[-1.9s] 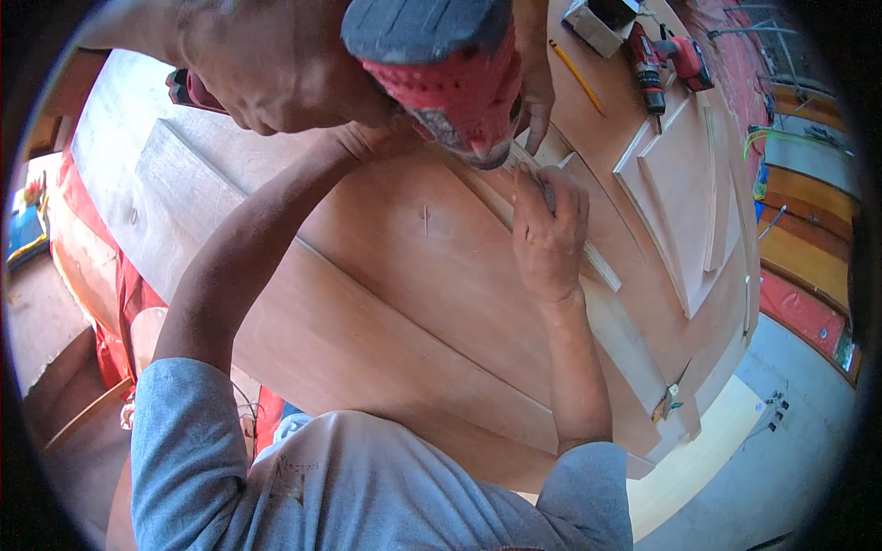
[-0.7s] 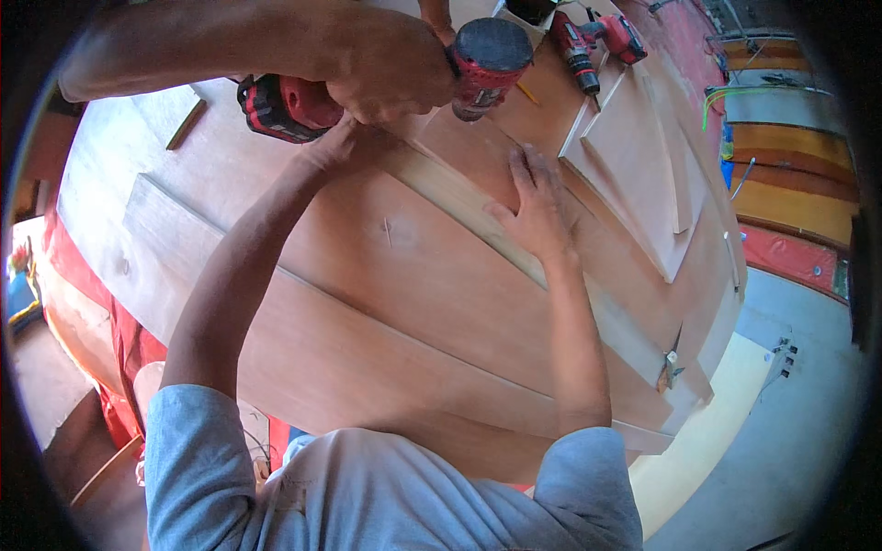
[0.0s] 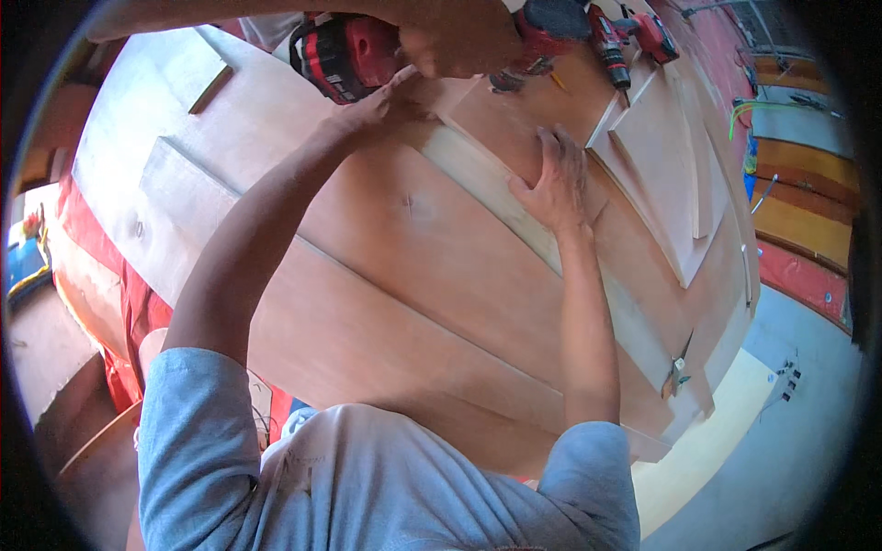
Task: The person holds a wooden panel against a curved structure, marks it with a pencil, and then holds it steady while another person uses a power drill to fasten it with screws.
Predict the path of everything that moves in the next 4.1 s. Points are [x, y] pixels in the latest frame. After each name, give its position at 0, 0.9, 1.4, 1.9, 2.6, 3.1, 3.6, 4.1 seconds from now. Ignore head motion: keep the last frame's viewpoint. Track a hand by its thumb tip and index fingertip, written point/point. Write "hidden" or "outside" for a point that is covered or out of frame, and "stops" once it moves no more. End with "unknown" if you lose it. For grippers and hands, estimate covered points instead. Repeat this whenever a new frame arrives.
joined curved plywood panel: [471, 112] [472, 110] [477, 113] [485, 110] [484, 110] [484, 110] [486, 107] [490, 117]
left hand: [399, 109]/[432, 95] [425, 107]/[433, 65] [431, 110]/[422, 67] [463, 118]/[434, 48] [459, 122]/[445, 67] [462, 121]/[447, 57] [462, 113]/[427, 55] [479, 97]/[435, 47]

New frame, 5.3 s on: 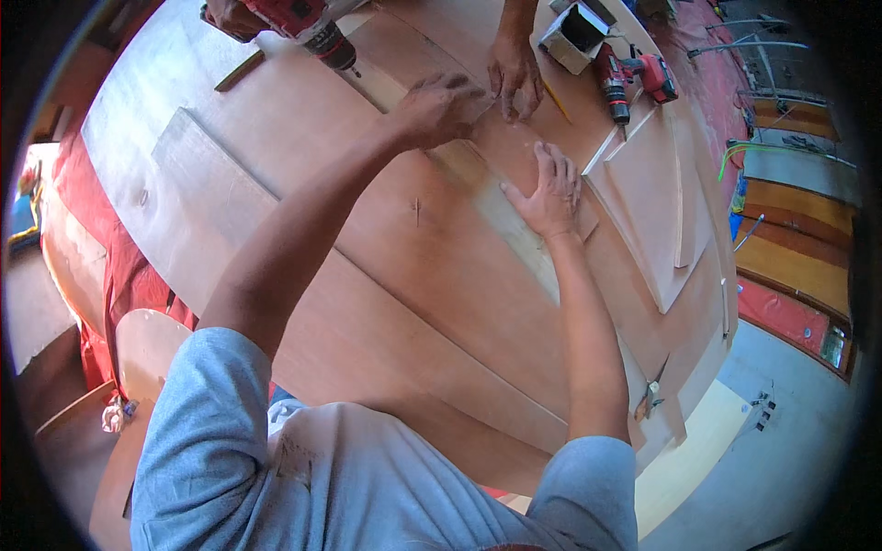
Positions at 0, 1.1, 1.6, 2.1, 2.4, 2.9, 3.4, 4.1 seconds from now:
left hand: [470, 117]/[477, 85] [464, 135]/[485, 114] stops
right hand: [506, 183]/[539, 138] [497, 167]/[524, 120] [498, 167]/[524, 120] [495, 167]/[523, 118] [498, 168]/[523, 119] [496, 167]/[521, 119] [497, 169]/[528, 116] [508, 184]/[525, 132]

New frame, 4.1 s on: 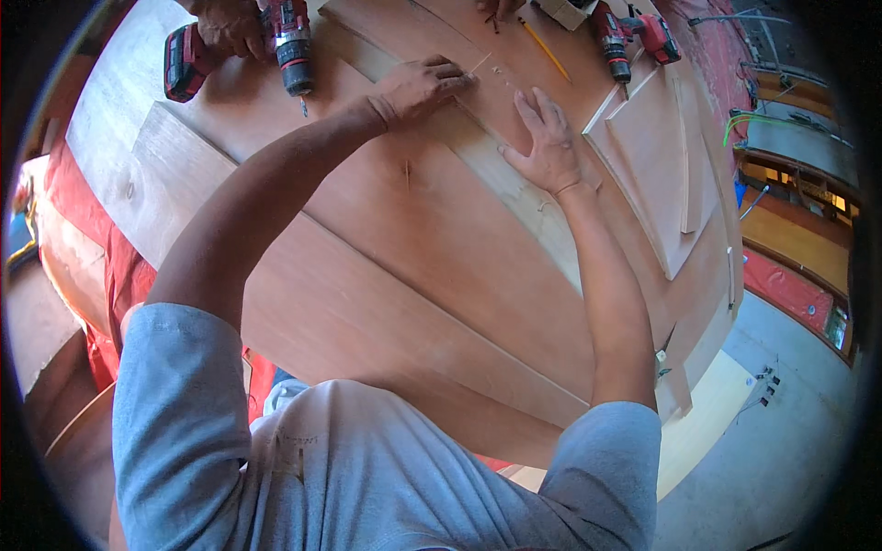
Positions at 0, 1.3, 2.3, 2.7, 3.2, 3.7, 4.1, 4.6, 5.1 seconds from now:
left hand: [452, 96]/[475, 73] [487, 88]/[468, 66] [553, 121]/[557, 106] [570, 114]/[564, 92] [571, 114]/[560, 101] stops
right hand: [504, 144]/[519, 90] [539, 132]/[556, 106] [521, 111]/[540, 99] [527, 109]/[544, 107] [527, 112]/[543, 109] [526, 111]/[542, 107] [525, 114]/[540, 108] [521, 116]/[543, 107] [528, 113]/[545, 110]

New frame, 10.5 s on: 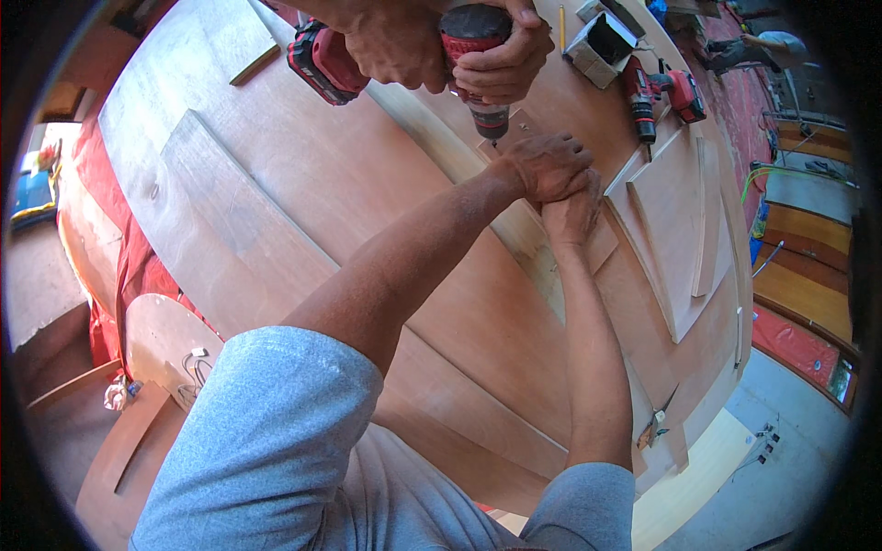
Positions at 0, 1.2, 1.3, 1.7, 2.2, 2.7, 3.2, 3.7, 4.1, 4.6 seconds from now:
left hand: [590, 174]/[580, 163] [588, 176]/[579, 163] [588, 176]/[579, 162] [589, 179]/[579, 163] [590, 179]/[580, 163] [591, 177]/[580, 163] [591, 178]/[584, 163] [592, 177]/[584, 161] [479, 252]/[488, 225] [398, 175]/[388, 133]
right hand: [553, 170]/[572, 166] [550, 169]/[572, 165] [549, 171]/[570, 165] [551, 172]/[572, 166] [553, 172]/[570, 167] [555, 171]/[574, 168] [552, 171]/[572, 165] [553, 172]/[572, 164] [562, 162]/[576, 151] [526, 190]/[549, 135]

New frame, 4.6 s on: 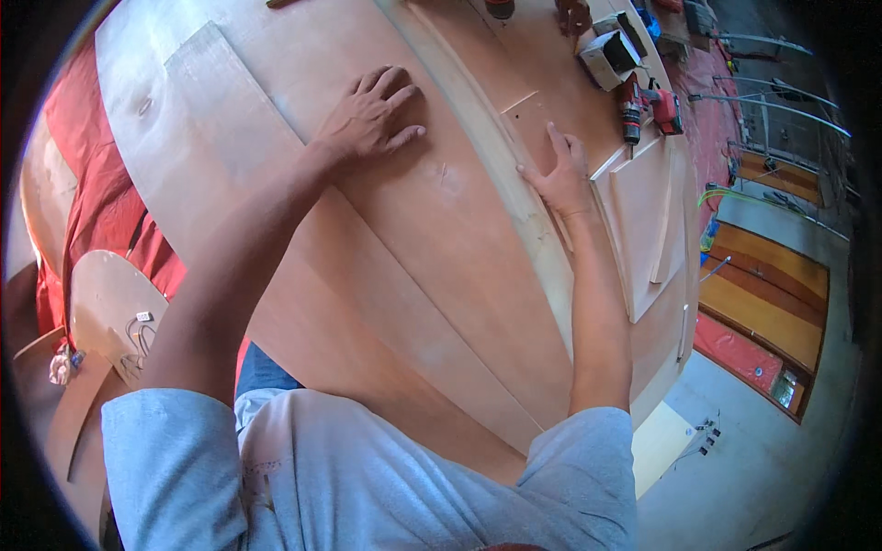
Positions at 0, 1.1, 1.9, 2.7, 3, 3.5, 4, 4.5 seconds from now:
joined curved plywood panel: [526, 120] [540, 162] [521, 122] stops
left hand: [419, 125]/[416, 85] [414, 124]/[415, 84] [410, 122]/[416, 83] [455, 75]/[473, 54] [459, 78]/[475, 57] [482, 120]/[494, 80] [490, 117]/[504, 81] [488, 118]/[507, 89]
right hand: [524, 163]/[554, 119] [580, 150]/[533, 152] [516, 171]/[552, 129] [541, 222]/[575, 200] [537, 222]/[573, 199] [542, 215]/[585, 197] stops

